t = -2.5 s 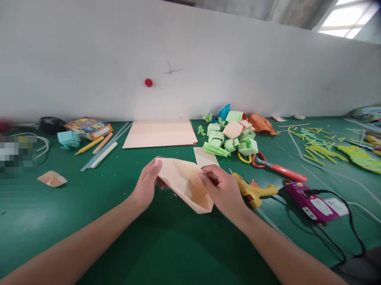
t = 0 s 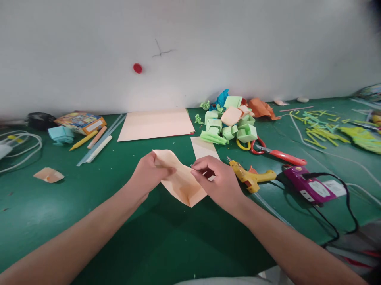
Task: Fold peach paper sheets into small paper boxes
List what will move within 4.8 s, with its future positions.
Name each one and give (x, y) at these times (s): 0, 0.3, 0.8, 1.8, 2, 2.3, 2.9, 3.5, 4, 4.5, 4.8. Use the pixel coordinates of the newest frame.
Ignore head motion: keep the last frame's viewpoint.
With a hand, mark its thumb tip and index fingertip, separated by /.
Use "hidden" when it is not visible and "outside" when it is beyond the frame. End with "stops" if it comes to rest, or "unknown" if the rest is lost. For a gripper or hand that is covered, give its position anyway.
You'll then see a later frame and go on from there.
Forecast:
peach paper folded into a box: (183, 179) (183, 182) (181, 178) (180, 178) (184, 186) (179, 176) (187, 194) (187, 190) (188, 192) stops
left hand: (177, 168)/(168, 159) (177, 169)/(175, 165) (175, 164)/(174, 158) (174, 165)/(171, 168) (181, 171)/(180, 174) (171, 162)/(163, 171) (180, 179)/(183, 176) (176, 174)/(181, 174) (183, 178)/(184, 171) (184, 182)/(193, 172) (180, 181)/(188, 172)
right hand: (195, 171)/(194, 173) (194, 176)/(190, 177) (194, 173)/(192, 172) (195, 178)/(188, 179) (194, 176)/(189, 177) (197, 175)/(189, 177) (196, 175)/(194, 176) (192, 178)/(192, 181) (193, 178)/(192, 180) (193, 178)/(197, 180) (193, 181)/(195, 182)

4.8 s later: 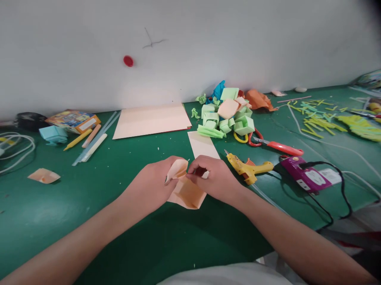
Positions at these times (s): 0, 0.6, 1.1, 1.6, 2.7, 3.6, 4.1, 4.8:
peach paper folded into a box: (186, 187) (187, 188) (187, 189) (185, 187) (189, 184) (188, 174) (187, 168) (186, 169)
left hand: (176, 176)/(184, 168) (179, 177)/(185, 170) (181, 178)/(185, 170) (181, 175)/(177, 175) (183, 171)/(185, 161) (179, 167)/(169, 166) (175, 161)/(169, 160) (171, 170)/(174, 166)
right hand: (190, 176)/(191, 177) (189, 177)/(191, 177) (189, 176)/(195, 181) (191, 178)/(190, 182) (192, 175)/(198, 181) (196, 166)/(204, 171) (197, 168)/(202, 171) (197, 168)/(196, 170)

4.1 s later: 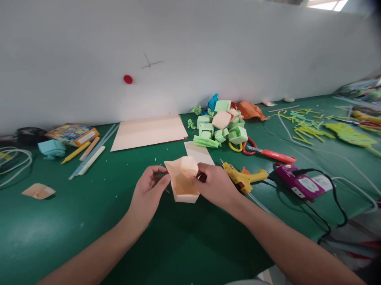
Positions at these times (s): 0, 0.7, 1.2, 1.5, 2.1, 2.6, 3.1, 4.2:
peach paper folded into a box: (184, 180) (184, 181) (186, 187) (185, 180) (187, 172) (189, 181) (185, 183) (188, 190)
left hand: (172, 173)/(167, 172) (168, 182)/(171, 177) (181, 188)/(184, 191) (176, 182)/(171, 177) (175, 182)/(172, 181) (183, 186)/(183, 187) (171, 182)/(170, 182) (182, 189)/(186, 186)
right hand: (194, 179)/(199, 182) (194, 179)/(194, 181) (192, 184)/(195, 187) (194, 177)/(201, 180) (197, 171)/(203, 175) (192, 181)/(194, 184) (193, 183)/(192, 185) (192, 190)/(191, 191)

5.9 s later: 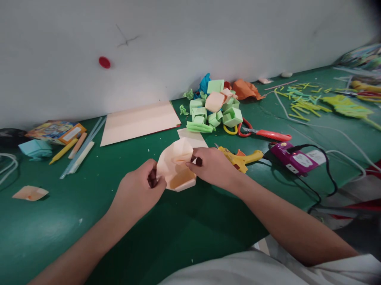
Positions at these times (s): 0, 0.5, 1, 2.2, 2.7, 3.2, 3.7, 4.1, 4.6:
peach paper folded into a box: (177, 166) (181, 167) (180, 177) (182, 181) (181, 180) (179, 183) (180, 187) (184, 187) (188, 191)
left hand: (163, 176)/(155, 181) (165, 176)/(169, 177) (176, 173)/(167, 172) (176, 175)/(181, 176) (177, 174)/(173, 164) (170, 179)/(174, 180) (173, 177)/(183, 180) (178, 179)/(180, 178) (174, 185)/(176, 189)
right hand: (188, 164)/(193, 166) (189, 165)/(193, 168) (189, 175)/(187, 178) (192, 175)/(180, 166) (186, 170)/(183, 170) (189, 176)/(184, 172) (191, 174)/(184, 176) (190, 178)/(186, 179) (197, 179)/(186, 184)

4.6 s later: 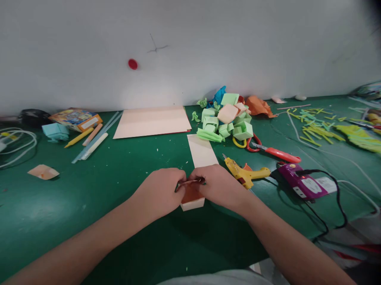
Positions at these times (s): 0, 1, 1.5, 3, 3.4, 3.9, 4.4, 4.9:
peach paper folded into a box: (192, 196) (191, 200) (192, 194) (187, 173) (186, 174) (185, 164) (173, 159) (169, 144)
left hand: (180, 186)/(181, 191) (174, 194)/(175, 201) (180, 196)/(180, 194) (172, 174)/(171, 178) (175, 178)/(173, 178) (180, 161)/(177, 147) (164, 154)/(172, 148) (167, 153)/(160, 135)
right hand: (203, 185)/(191, 187) (197, 188)/(194, 192) (194, 183)/(191, 190) (180, 187)/(196, 142) (182, 182)/(190, 144) (192, 163)/(181, 146) (187, 144)/(169, 146) (177, 134)/(165, 136)

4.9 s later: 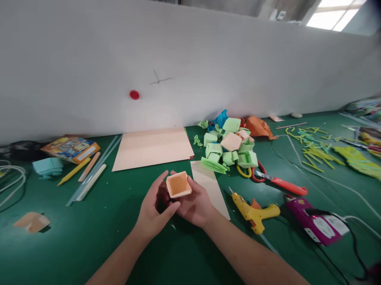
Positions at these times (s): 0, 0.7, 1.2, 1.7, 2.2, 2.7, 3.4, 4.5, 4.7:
peach paper folded into a box: (179, 185) (177, 188) (173, 193) (168, 192) (166, 194) (167, 192) (174, 187) (163, 197) (138, 195)
left hand: (178, 199)/(167, 173) (173, 200)/(163, 176) (176, 206)/(180, 200) (174, 202)/(174, 201) (171, 200)/(173, 205) (172, 200)/(174, 205) (173, 199)/(175, 198) (150, 191)/(160, 179) (123, 193)/(133, 184)
right hand: (186, 175)/(173, 175) (187, 181)/(172, 181) (188, 191)/(169, 191) (177, 189)/(169, 188) (173, 193)/(167, 188) (174, 191)/(168, 188) (181, 182)/(174, 185) (173, 196)/(166, 192) (168, 205)/(163, 191)

